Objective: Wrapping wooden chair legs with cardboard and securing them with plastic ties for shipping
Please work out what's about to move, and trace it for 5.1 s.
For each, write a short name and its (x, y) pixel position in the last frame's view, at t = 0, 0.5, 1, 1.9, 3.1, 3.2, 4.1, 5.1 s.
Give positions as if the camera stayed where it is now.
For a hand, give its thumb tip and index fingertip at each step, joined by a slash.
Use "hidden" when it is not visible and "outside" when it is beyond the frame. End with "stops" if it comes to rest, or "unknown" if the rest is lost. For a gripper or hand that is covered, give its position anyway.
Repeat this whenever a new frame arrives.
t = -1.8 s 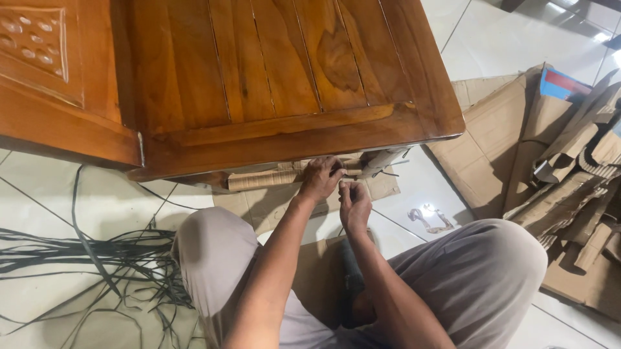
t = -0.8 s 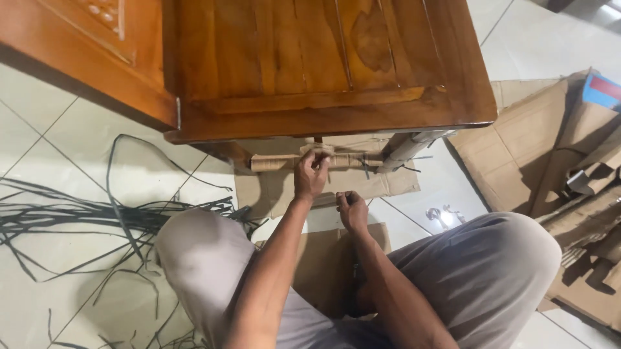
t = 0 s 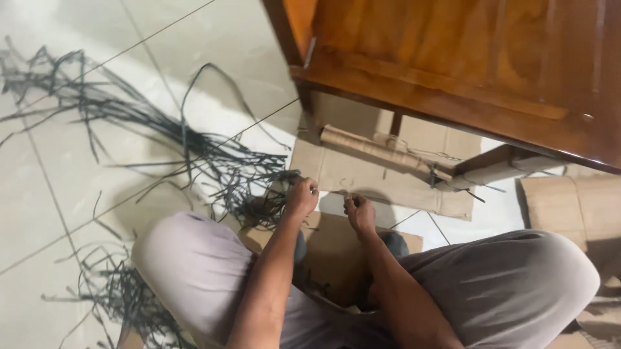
black plastic tie: hidden hidden (269, 213) (258, 170) (356, 180) (365, 186) (393, 203) (392, 179)
left hand: (315, 192)/(316, 189) (264, 201)/(266, 200) (272, 212)/(272, 209) (261, 177)/(263, 177) (358, 175)/(356, 173) (368, 176)/(365, 174) (391, 166)/(401, 156) (400, 157)/(401, 155)
right hand: (347, 199)/(346, 205) (316, 212)/(318, 213) (299, 226)/(291, 225) (305, 207)/(306, 204) (347, 201)/(355, 197) (362, 193)/(367, 190) (398, 189)/(396, 195) (402, 167)/(400, 169)

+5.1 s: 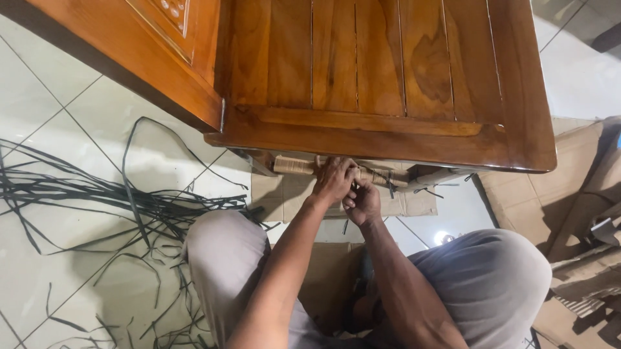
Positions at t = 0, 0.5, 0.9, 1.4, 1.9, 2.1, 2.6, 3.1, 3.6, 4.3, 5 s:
black plastic tie: (351, 192) (353, 188) (355, 179) (352, 178) (354, 171) stops
left hand: (354, 169)/(354, 166) (356, 169)/(358, 164) (358, 170)/(357, 167) (356, 173)/(353, 171) (352, 177)/(354, 175) (350, 178)/(352, 176) (351, 182)/(352, 180) (347, 185)/(352, 181) (342, 185)/(344, 182) (350, 175)/(349, 177) (346, 163)/(350, 177)
right hand: (357, 179)/(356, 181) (354, 182)/(357, 185) (355, 183)/(355, 188) (351, 190)/(344, 190) (350, 193)/(343, 193) (346, 194)/(340, 194) (363, 171)/(362, 172) (350, 173)/(352, 179) (354, 180)/(352, 183) stops

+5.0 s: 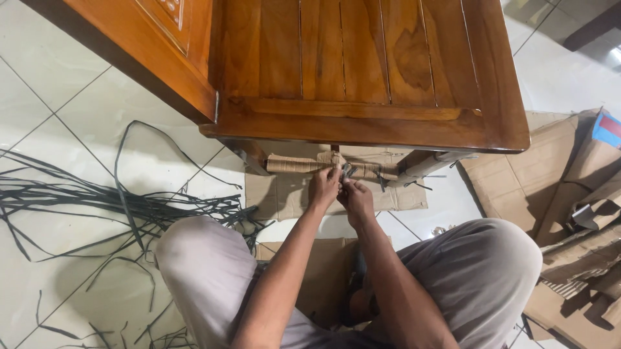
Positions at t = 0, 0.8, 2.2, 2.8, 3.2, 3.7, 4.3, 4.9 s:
left hand: (338, 165)/(342, 179) (336, 176)/(337, 176) (343, 164)/(341, 155) (347, 171)/(346, 165) (346, 173)/(343, 162) (343, 172)/(341, 161) (344, 173)/(345, 166) (344, 173)/(344, 170)
right hand: (346, 180)/(343, 181) (346, 178)/(344, 183) (345, 189)/(342, 190) (347, 185)/(344, 181) (347, 182)/(347, 182) (350, 176)/(351, 175) (351, 173)/(350, 177) (353, 171)/(355, 172)

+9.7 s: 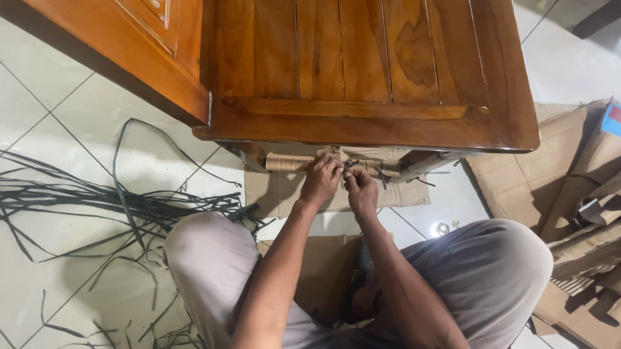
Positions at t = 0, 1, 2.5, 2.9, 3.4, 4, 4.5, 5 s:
black plastic tie: (347, 166) (346, 168) (343, 178) stops
black plastic tie: hidden hidden hidden hidden hidden hidden (261, 230) (238, 218)
left hand: (341, 170)/(341, 169) (344, 165)/(340, 162) (327, 173)/(332, 170) (271, 199)/(274, 194) (253, 244)/(249, 234) (244, 246)/(245, 244) (261, 236)/(262, 225) (242, 218)/(239, 217)
right hand: (347, 173)/(345, 177) (346, 182)/(346, 189) (332, 206)/(330, 208) (313, 220)/(312, 222) (285, 239)/(285, 235) (278, 234)/(276, 229) (285, 236)/(281, 232) (290, 236)/(288, 232)

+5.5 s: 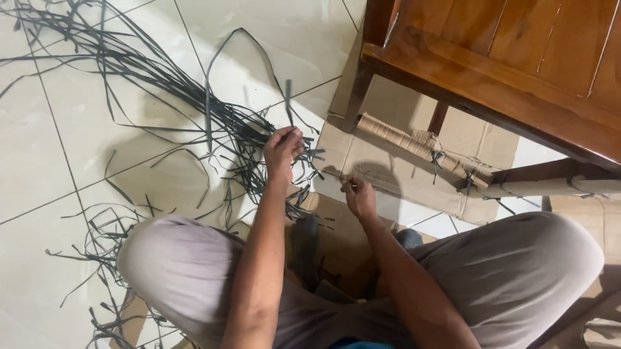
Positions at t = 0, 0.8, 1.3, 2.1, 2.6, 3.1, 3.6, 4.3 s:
black plastic tie: hidden (310, 188) (314, 168) (324, 161) (359, 164) (389, 165) (389, 173) hidden
left hand: (299, 130)/(294, 129) (315, 191)/(308, 189) (313, 170)/(310, 168) (320, 145)/(317, 144) (316, 145)/(314, 146) (356, 157)/(351, 156) (368, 166)/(366, 166) (247, 156)/(246, 155)
right hand: (344, 183)/(344, 184) (325, 199)/(321, 195) (332, 192)/(329, 188) (333, 168)/(328, 160) (368, 167)/(365, 173) (409, 167)/(405, 165) (409, 168)/(404, 170) (318, 209)/(319, 206)

